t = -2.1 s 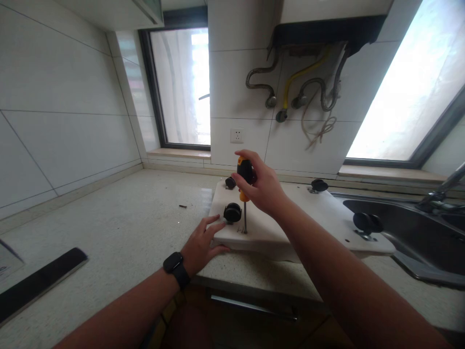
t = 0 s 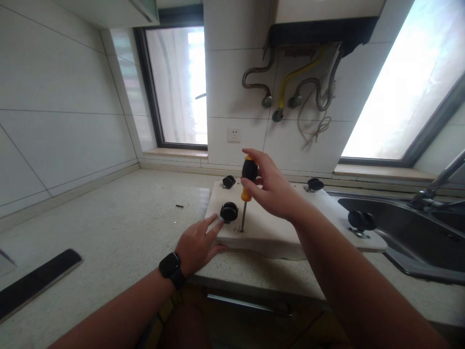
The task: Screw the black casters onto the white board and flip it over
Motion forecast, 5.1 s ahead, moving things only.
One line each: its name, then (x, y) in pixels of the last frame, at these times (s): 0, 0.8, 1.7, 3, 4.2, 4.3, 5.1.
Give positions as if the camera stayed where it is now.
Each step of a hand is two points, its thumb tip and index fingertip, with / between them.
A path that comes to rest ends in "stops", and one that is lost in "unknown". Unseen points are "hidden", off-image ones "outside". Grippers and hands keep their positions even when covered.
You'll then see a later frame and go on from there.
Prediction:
yellow and black screwdriver: (247, 191) (246, 193) (249, 194) (357, 252) (371, 279) (372, 282) (395, 304)
small dark screw: (179, 207) (179, 207) (179, 207) (179, 207) (182, 205) (182, 205) (361, 268)
left hand: (221, 244)/(222, 223) (222, 245)/(221, 223) (222, 245)/(221, 223) (222, 249)/(221, 222) (184, 209)/(183, 211) (184, 207)/(183, 208) (355, 258)/(345, 250)
right hand: (241, 181)/(241, 154) (243, 187)/(242, 157) (241, 189)/(244, 160) (374, 245)/(397, 244) unknown

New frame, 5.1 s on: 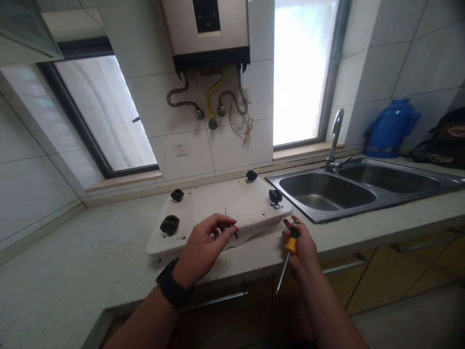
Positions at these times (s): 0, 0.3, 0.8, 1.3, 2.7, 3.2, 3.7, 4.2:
yellow and black screwdriver: (291, 248) (291, 252) (292, 259) (291, 258) (295, 256) (325, 213) (275, 186) (259, 188)
small dark screw: (236, 234) (240, 225) (254, 219) (256, 219) (256, 223) stops
small dark screw: (184, 238) (180, 238) (172, 238) stops
left hand: (235, 228)/(235, 224) (241, 221)/(240, 218) (254, 214)/(254, 212) (256, 217)/(257, 215) (241, 231)/(249, 228) (236, 251)/(245, 233) (251, 264)/(250, 242) (248, 262)/(248, 244)

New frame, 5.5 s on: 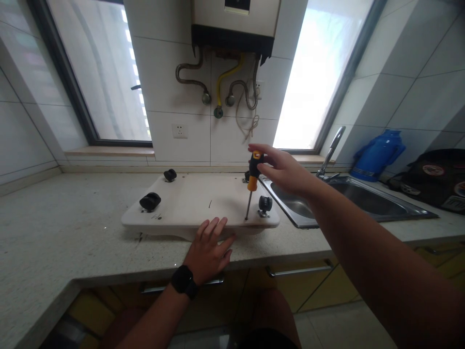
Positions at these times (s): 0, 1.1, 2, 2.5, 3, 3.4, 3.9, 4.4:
left hand: (231, 249)/(235, 236) (230, 248)/(234, 236) (230, 248)/(234, 236) (229, 248)/(234, 236) (229, 248)/(234, 236) (227, 249)/(235, 235) (226, 245)/(232, 224) (226, 245)/(232, 224)
right hand: (256, 165)/(246, 147) (249, 168)/(251, 155) (247, 171)/(246, 153) (247, 169)/(249, 155) (249, 167)/(252, 155) (256, 166)/(252, 153) (254, 168)/(259, 156) (257, 170)/(261, 157)

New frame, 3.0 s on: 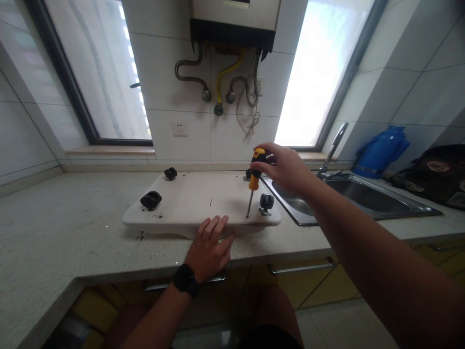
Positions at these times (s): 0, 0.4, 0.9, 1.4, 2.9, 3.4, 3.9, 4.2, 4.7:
yellow and black screwdriver: (254, 180) (259, 182) (261, 183) (262, 184) (262, 192) (262, 195) (257, 194) (260, 196) (265, 196)
small dark screw: (247, 216) (247, 217) (248, 217) (247, 217) (248, 226) stops
small dark screw: (160, 216) (160, 216) (160, 216) (160, 216) (163, 204) stops
left hand: (230, 246)/(235, 234) (229, 247)/(237, 234) (227, 243)/(233, 222) (228, 244)/(233, 222) (234, 237)/(240, 223) (238, 235)/(240, 225) stops
right hand: (250, 165)/(253, 152) (257, 163)/(253, 150) (255, 166)/(260, 154) (258, 168)/(262, 154) (258, 179)/(265, 171) (267, 187)/(259, 163) (263, 185)/(251, 167) (256, 186)/(267, 177) (268, 189)/(269, 188)

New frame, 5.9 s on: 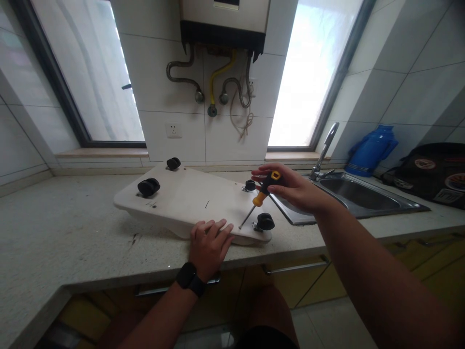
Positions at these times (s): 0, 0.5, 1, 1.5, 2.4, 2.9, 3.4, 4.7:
yellow and black screwdriver: (259, 198) (258, 198) (254, 195) (253, 196) (247, 194) (250, 194) (252, 193) (248, 194)
right hand: (269, 187)/(261, 170) (265, 188)/(265, 160) (257, 183)/(259, 162) (251, 181)/(260, 165) (250, 182)/(251, 162) (256, 181)/(256, 163) (255, 181)/(256, 161) (249, 181)/(251, 164)

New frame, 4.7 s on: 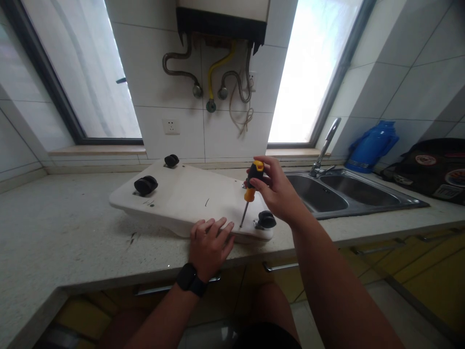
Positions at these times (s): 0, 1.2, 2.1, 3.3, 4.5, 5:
white board with black casters: (198, 199) (198, 199) (198, 199) (200, 198) (201, 201) (203, 207)
yellow and black screwdriver: (250, 193) (313, 187) (294, 218) (289, 219) stops
small dark screw: (240, 227) (240, 224) (240, 224) (240, 224) (231, 222) (235, 231)
small dark screw: (152, 205) (152, 205) (152, 205) (152, 205) (138, 212) (121, 219)
left hand: (232, 234)/(233, 224) (232, 234)/(234, 225) (232, 234)/(235, 225) (216, 238)/(224, 218) (128, 213)/(126, 193) (104, 216)/(115, 202)
right hand: (252, 179)/(253, 161) (318, 185)/(347, 175) (292, 230)/(294, 225) (261, 218)/(260, 203) (258, 212)/(254, 197) (266, 214)/(260, 203)

